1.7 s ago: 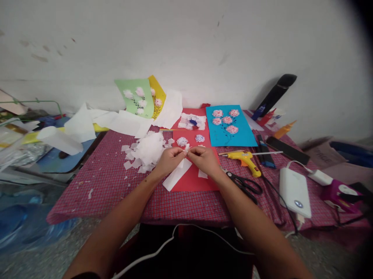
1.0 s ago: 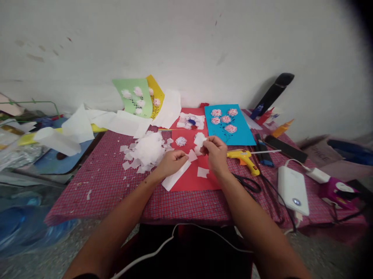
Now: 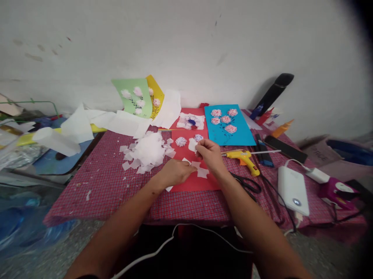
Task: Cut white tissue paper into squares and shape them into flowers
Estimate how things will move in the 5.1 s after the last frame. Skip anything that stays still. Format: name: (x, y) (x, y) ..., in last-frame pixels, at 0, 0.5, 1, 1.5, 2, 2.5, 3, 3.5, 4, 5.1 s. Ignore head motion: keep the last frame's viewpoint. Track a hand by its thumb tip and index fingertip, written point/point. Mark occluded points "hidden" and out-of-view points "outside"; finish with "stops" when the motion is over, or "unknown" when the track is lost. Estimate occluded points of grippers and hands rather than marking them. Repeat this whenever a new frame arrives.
small stack of white tissue squares: (193, 144) (193, 144) (189, 146) (188, 148) (186, 148) (186, 147) (186, 147) (186, 148) (190, 147) (194, 145)
thin white tissue square: hidden hidden hidden hidden hidden hidden hidden hidden (184, 147) (196, 165)
left hand: (189, 171)/(195, 172) (190, 167)/(197, 167) (186, 155)/(188, 151) (185, 152)/(187, 153) (185, 152)/(187, 154) (184, 153)/(186, 156) (185, 153)/(187, 155) (185, 154)/(187, 155) (181, 149)/(181, 151) (192, 169)/(196, 171)
right hand: (197, 147)/(199, 151) (196, 146)/(198, 149) (189, 152)/(188, 155) (187, 154)/(188, 157) (188, 153)/(189, 155) (185, 154)/(188, 154) (189, 153)/(189, 155) (189, 152)/(191, 155) (193, 148)/(194, 150) (196, 145)/(197, 148)

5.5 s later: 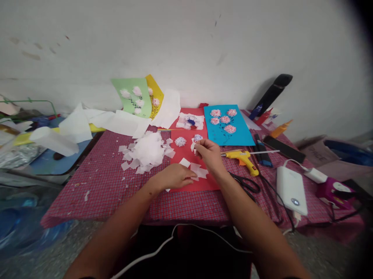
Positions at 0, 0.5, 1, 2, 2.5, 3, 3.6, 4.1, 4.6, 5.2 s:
small stack of white tissue squares: (194, 146) (190, 147) (187, 148) (183, 147) (180, 143) (180, 143) (188, 154) (186, 149) (187, 148) (183, 148)
thin white tissue square: hidden hidden hidden (190, 150) (195, 149) (199, 149) (196, 168) stops
left hand: (193, 181)/(197, 182) (184, 153)/(185, 151) (186, 155)/(187, 154) (181, 149)/(182, 150) (178, 146)/(177, 148) (179, 147)/(174, 149) (187, 156)/(185, 156) (186, 155)/(185, 152) (190, 157)/(185, 150) (187, 154)/(188, 152)
right hand: (195, 145)/(196, 148) (192, 146)/(193, 151) (186, 151)/(189, 156) (194, 149)/(195, 152) (201, 147)/(201, 150) (198, 166)/(200, 168) (188, 149)/(192, 155) (190, 146)/(189, 150) (189, 146)/(188, 150) (190, 154)/(184, 147)

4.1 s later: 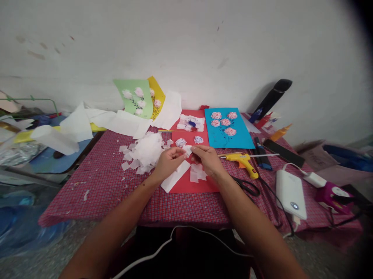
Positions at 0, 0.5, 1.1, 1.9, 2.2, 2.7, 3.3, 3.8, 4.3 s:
left hand: (187, 156)/(185, 154) (190, 159)/(186, 151) (187, 155)/(189, 154) (189, 159)/(190, 161) (187, 156)/(187, 157) (187, 155)/(184, 160) (187, 156)/(186, 153) stops
right hand: (191, 147)/(190, 151) (190, 148)/(188, 152) (191, 155)/(185, 148) (191, 152)/(193, 156) (191, 154)/(193, 156) (192, 153)/(193, 156) (188, 153)/(187, 155) stops

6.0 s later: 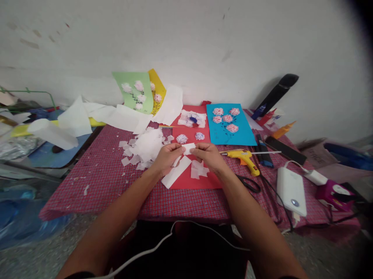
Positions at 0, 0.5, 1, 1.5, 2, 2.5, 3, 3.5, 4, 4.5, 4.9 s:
left hand: (187, 148)/(183, 152) (189, 153)/(187, 153) (189, 151)/(185, 153) (186, 149)/(185, 150) (188, 151)/(185, 152) (186, 148)/(181, 151) (185, 148)/(180, 145) (190, 154)/(191, 152) (189, 154)/(193, 153) (188, 151)/(189, 156) (187, 151)/(189, 152)
right hand: (191, 149)/(197, 156) (192, 145)/(198, 154) (195, 145)/(198, 143) (190, 148)/(192, 154) (189, 149)/(191, 154) (190, 154)/(191, 156) (191, 151)/(194, 156) (192, 146)/(190, 154) (190, 151)/(195, 153) (188, 152)/(191, 151) (190, 152)/(189, 144)

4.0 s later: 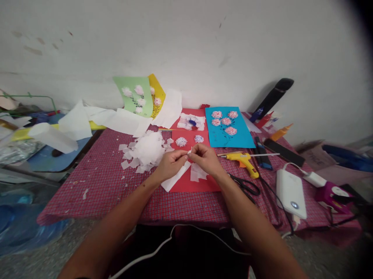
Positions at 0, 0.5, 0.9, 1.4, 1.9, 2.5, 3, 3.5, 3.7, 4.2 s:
left hand: (188, 157)/(192, 156) (187, 154)/(188, 159) (186, 154)/(189, 155) (186, 154)/(187, 156) (188, 155)/(186, 159) (187, 157)/(185, 158) (187, 155)/(184, 156) (188, 159)/(187, 158) stops
right hand: (189, 154)/(194, 156) (188, 155)/(190, 154) (189, 155)/(188, 147) (192, 153)/(194, 155) (191, 155)/(193, 157) (188, 153)/(190, 154) (191, 152)/(195, 154) (190, 155)/(191, 159) stops

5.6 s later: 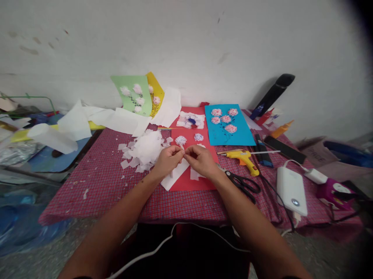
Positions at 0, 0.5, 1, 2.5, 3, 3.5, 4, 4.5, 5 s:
left hand: (185, 151)/(183, 155) (184, 151)/(183, 155) (184, 151)/(183, 155) (189, 155)/(185, 150) (185, 153)/(183, 145) (183, 155)/(183, 145) (182, 151)/(179, 145) (185, 151)/(177, 152) (181, 151)/(174, 151)
right hand: (184, 154)/(187, 157) (187, 154)/(188, 158) (187, 153)/(187, 156) (195, 150)/(194, 151) (186, 155)/(187, 151) (189, 150)/(191, 157) (191, 145)/(191, 150) (188, 150)/(189, 156) (189, 147)/(189, 154)

